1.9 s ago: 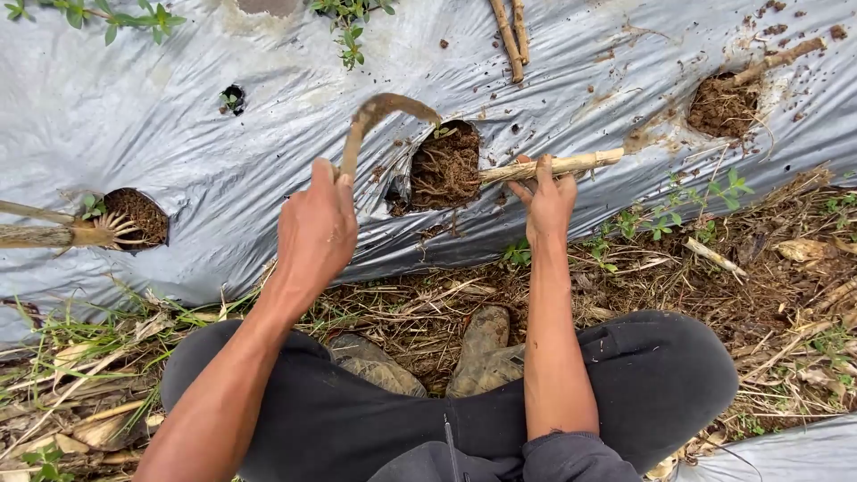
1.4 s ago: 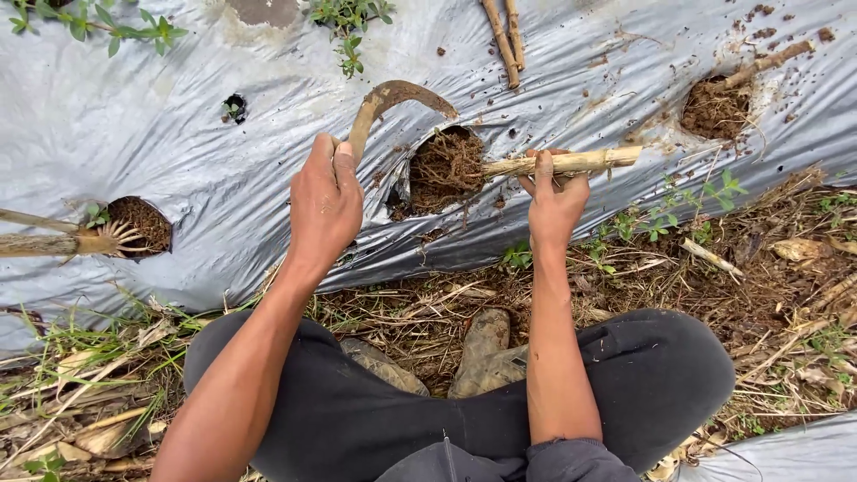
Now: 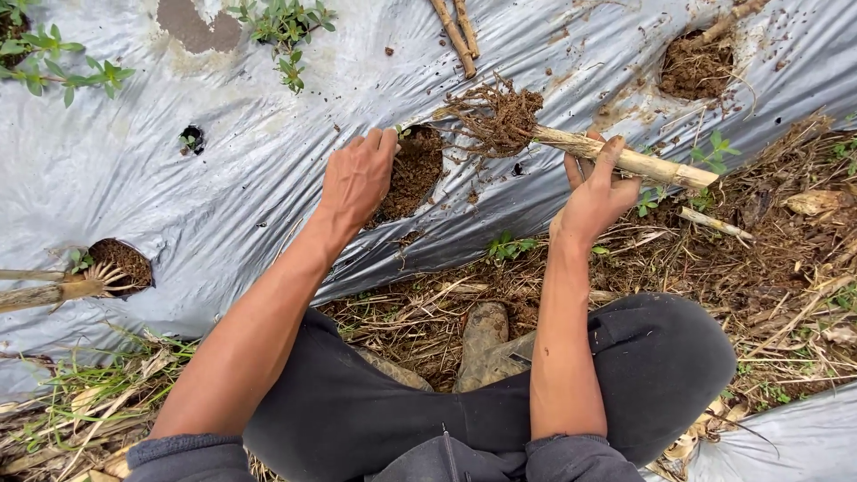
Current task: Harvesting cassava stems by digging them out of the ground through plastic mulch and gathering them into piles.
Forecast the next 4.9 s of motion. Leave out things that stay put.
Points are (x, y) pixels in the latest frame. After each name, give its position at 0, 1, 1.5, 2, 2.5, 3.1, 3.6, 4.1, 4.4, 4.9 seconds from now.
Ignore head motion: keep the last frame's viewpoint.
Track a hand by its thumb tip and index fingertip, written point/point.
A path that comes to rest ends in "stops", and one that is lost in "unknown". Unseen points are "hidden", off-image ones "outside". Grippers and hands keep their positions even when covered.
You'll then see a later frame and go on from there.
curved sickle: hidden (351, 184) (386, 43) stops
dry stalk with root ball: (576, 143) (583, 144) (604, 155) (615, 155) (613, 151) (609, 149) (612, 155) (611, 156) (619, 164) (657, 173)
cassava stem cutting: (453, 33) (453, 33) (445, 24) (422, 119) (372, 171) (369, 177) (368, 182) (363, 176) (379, 184) (374, 171)
left hand: (382, 151)/(383, 153) (385, 77)/(363, 105) (461, 46)/(471, 24) (458, 129)/(458, 108) (396, 167)/(384, 175) (384, 165)/(371, 172) (394, 177)/(381, 182) (392, 176)/(381, 180) (395, 182)/(397, 188) (392, 167)/(389, 167)
right hand: (618, 153)/(618, 159) (622, 142)/(613, 168) (640, 155)/(634, 166) (659, 156)/(649, 166) (653, 146)/(656, 172) (643, 149)/(650, 173) (652, 153)/(663, 180) (649, 165)/(660, 183) (655, 180)/(648, 195) (674, 238)/(654, 229)

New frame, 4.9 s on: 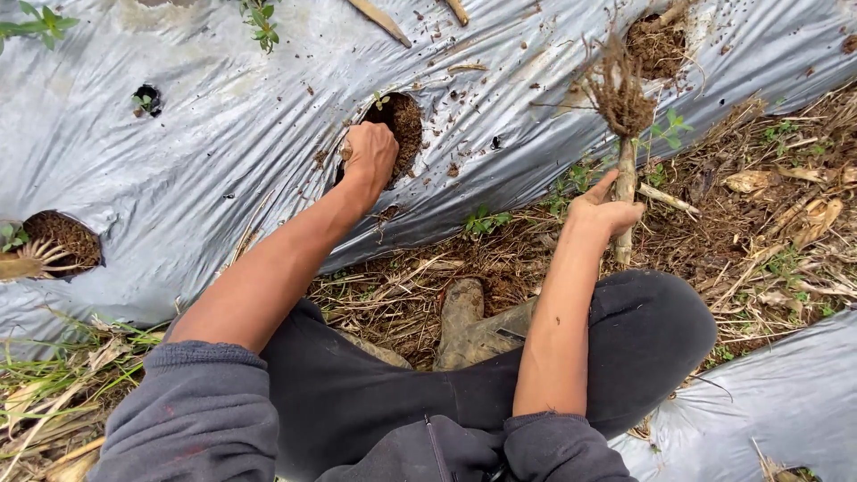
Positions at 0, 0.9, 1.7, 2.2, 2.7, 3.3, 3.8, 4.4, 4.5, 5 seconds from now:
dry stalk with root ball: (627, 150) (623, 197) stops
cassava stem cutting: (354, 150) (348, 151) (363, 150) (326, 151) (288, 120) (308, 96) (303, 103) (344, 190) (352, 191) (343, 150)
cassava stem cutting: (457, 9) (457, 9) (457, 9) outside (451, 83) (422, 116) (402, 137) stops
left hand: (372, 147)/(368, 147) (381, 131)/(368, 143) (388, 157)/(377, 162) (329, 132)/(340, 153) (281, 137)/(285, 139) (291, 107)/(297, 110) (309, 115)/(294, 114) (343, 198)/(336, 206) (351, 201)/(345, 215) (340, 162)/(343, 160)
right hand: (645, 208)/(625, 202) (455, 154)/(473, 132) (453, 146)/(456, 134) (440, 17)/outside (461, 109)/(483, 108) (406, 142)/(422, 154) (386, 134)/(410, 119) (418, 134)/(417, 126) (417, 139)/(410, 122) (411, 127)/(386, 111)

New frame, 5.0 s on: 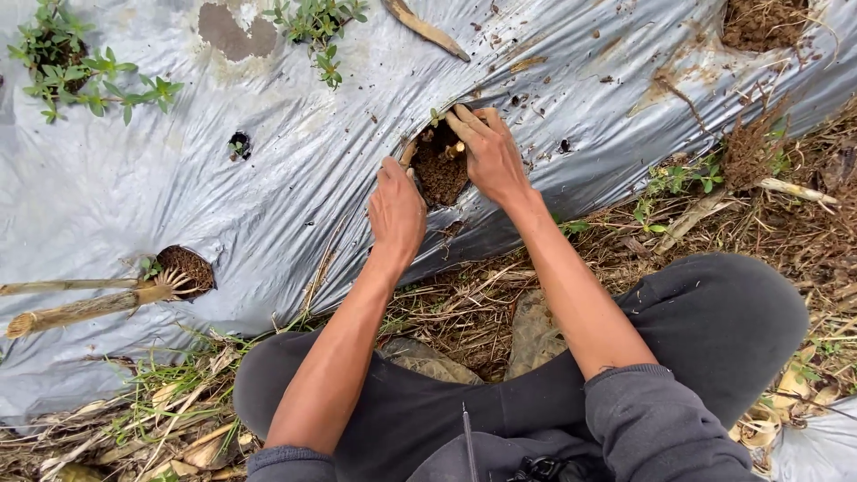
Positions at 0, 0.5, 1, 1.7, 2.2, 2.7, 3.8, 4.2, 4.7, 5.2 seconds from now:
cassava stem cutting: (403, 169) (410, 139) (409, 139) (427, 144) (399, 153) (395, 156) (381, 144) (380, 132) (364, 124) (375, 140)
left hand: (402, 181)/(404, 178) (412, 139)/(406, 160) (410, 149)/(406, 159) (428, 141)/(414, 149) (405, 169)/(399, 179) (399, 166)/(396, 177) (396, 168)/(383, 167) (386, 146)/(378, 149) (367, 141)/(364, 134) (375, 158)/(373, 153)
right hand: (471, 135)/(445, 122) (483, 141)/(459, 120) (480, 152)/(466, 115) (481, 154)/(477, 117) (478, 158)/(473, 124) (468, 183)/(462, 145) (465, 178)/(464, 166) (478, 143)/(459, 126) (490, 134)/(450, 112) (484, 158)/(462, 125)

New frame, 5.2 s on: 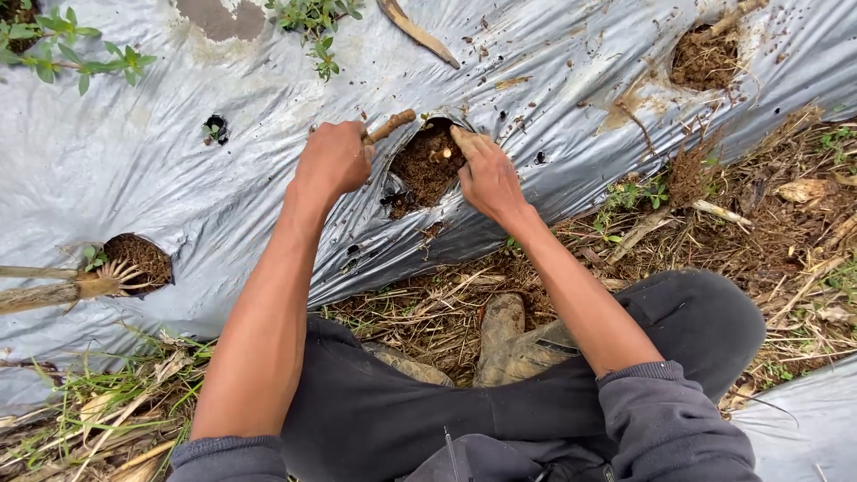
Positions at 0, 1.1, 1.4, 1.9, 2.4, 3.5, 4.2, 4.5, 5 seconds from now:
cassava stem cutting: (367, 138) (403, 160) (395, 152) (405, 125) (406, 128) (401, 164) (383, 164) (377, 164) (396, 163)
left hand: (366, 155)/(363, 151) (410, 174)/(407, 182) (408, 165)/(408, 176) (404, 125)/(397, 143) (408, 136)/(396, 139) (407, 172)/(391, 189) (388, 174)/(385, 201) (368, 176)/(364, 187) (392, 173)/(383, 184)
right hand: (469, 166)/(451, 132) (429, 179)/(442, 141) (461, 155)/(459, 135) (466, 151)/(468, 118) (467, 155)/(466, 131) (452, 174)/(453, 150) (458, 141)/(438, 116) (458, 147)/(426, 139) (447, 176)/(455, 143)

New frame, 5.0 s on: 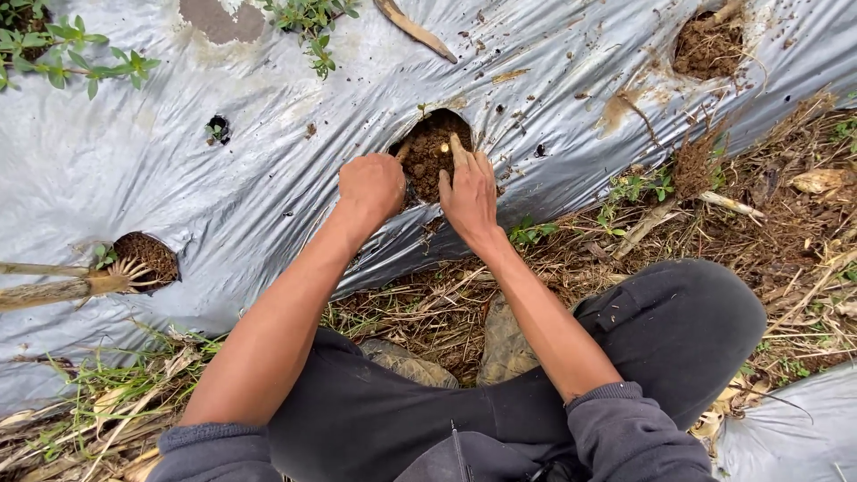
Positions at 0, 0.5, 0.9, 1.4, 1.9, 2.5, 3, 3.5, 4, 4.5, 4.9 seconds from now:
cassava stem cutting: (395, 161) (379, 152) stops
left hand: (391, 171)/(383, 181) (383, 155)/(361, 164) (381, 153)/(358, 157) (379, 155)/(357, 157) stops
right hand: (446, 173)/(453, 139) (409, 181)/(411, 137) (417, 182)/(404, 149) (419, 160)/(421, 151) (426, 154)/(438, 158) (424, 197)/(410, 190) (430, 175)/(438, 177) (428, 145)/(429, 137) (450, 194)/(459, 177) (449, 173)/(453, 180) (450, 171)/(445, 171)

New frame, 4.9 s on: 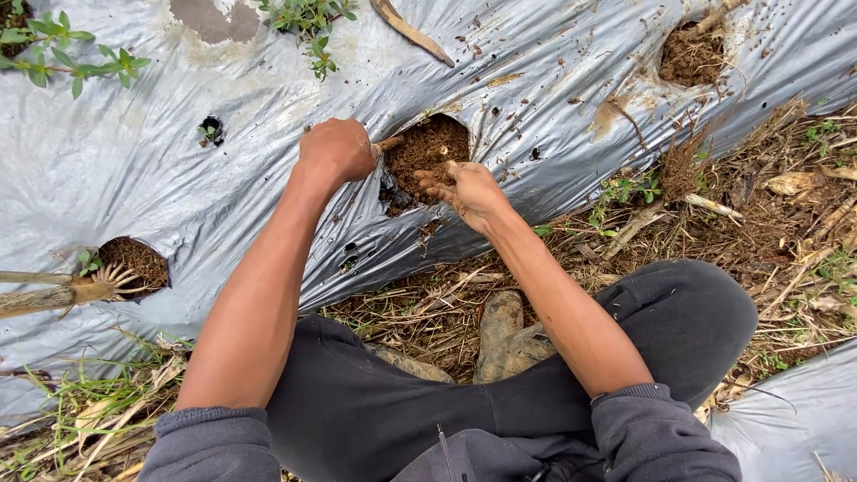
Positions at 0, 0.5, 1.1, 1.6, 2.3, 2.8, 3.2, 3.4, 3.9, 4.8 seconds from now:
cassava stem cutting: (375, 149) (377, 148) (383, 155) (382, 150) (379, 154) (378, 151) (380, 151) (381, 150) (361, 162) hidden
left hand: (374, 157)/(354, 156) (375, 157)/(354, 157) (378, 173)/(367, 174) (370, 161)/(365, 165) (369, 163)/(361, 168) (369, 158)/(357, 161) (371, 160)/(360, 163) (370, 160)/(360, 164) (365, 172)/(340, 184) unknown
right hand: (450, 167)/(443, 168) (453, 163)/(439, 171) (437, 192)/(456, 153) (454, 148)/(425, 126) (440, 132)/(438, 130) (423, 138)/(436, 151) (420, 141)/(437, 156) (461, 148)/(448, 148) (474, 152)/(478, 134) outside

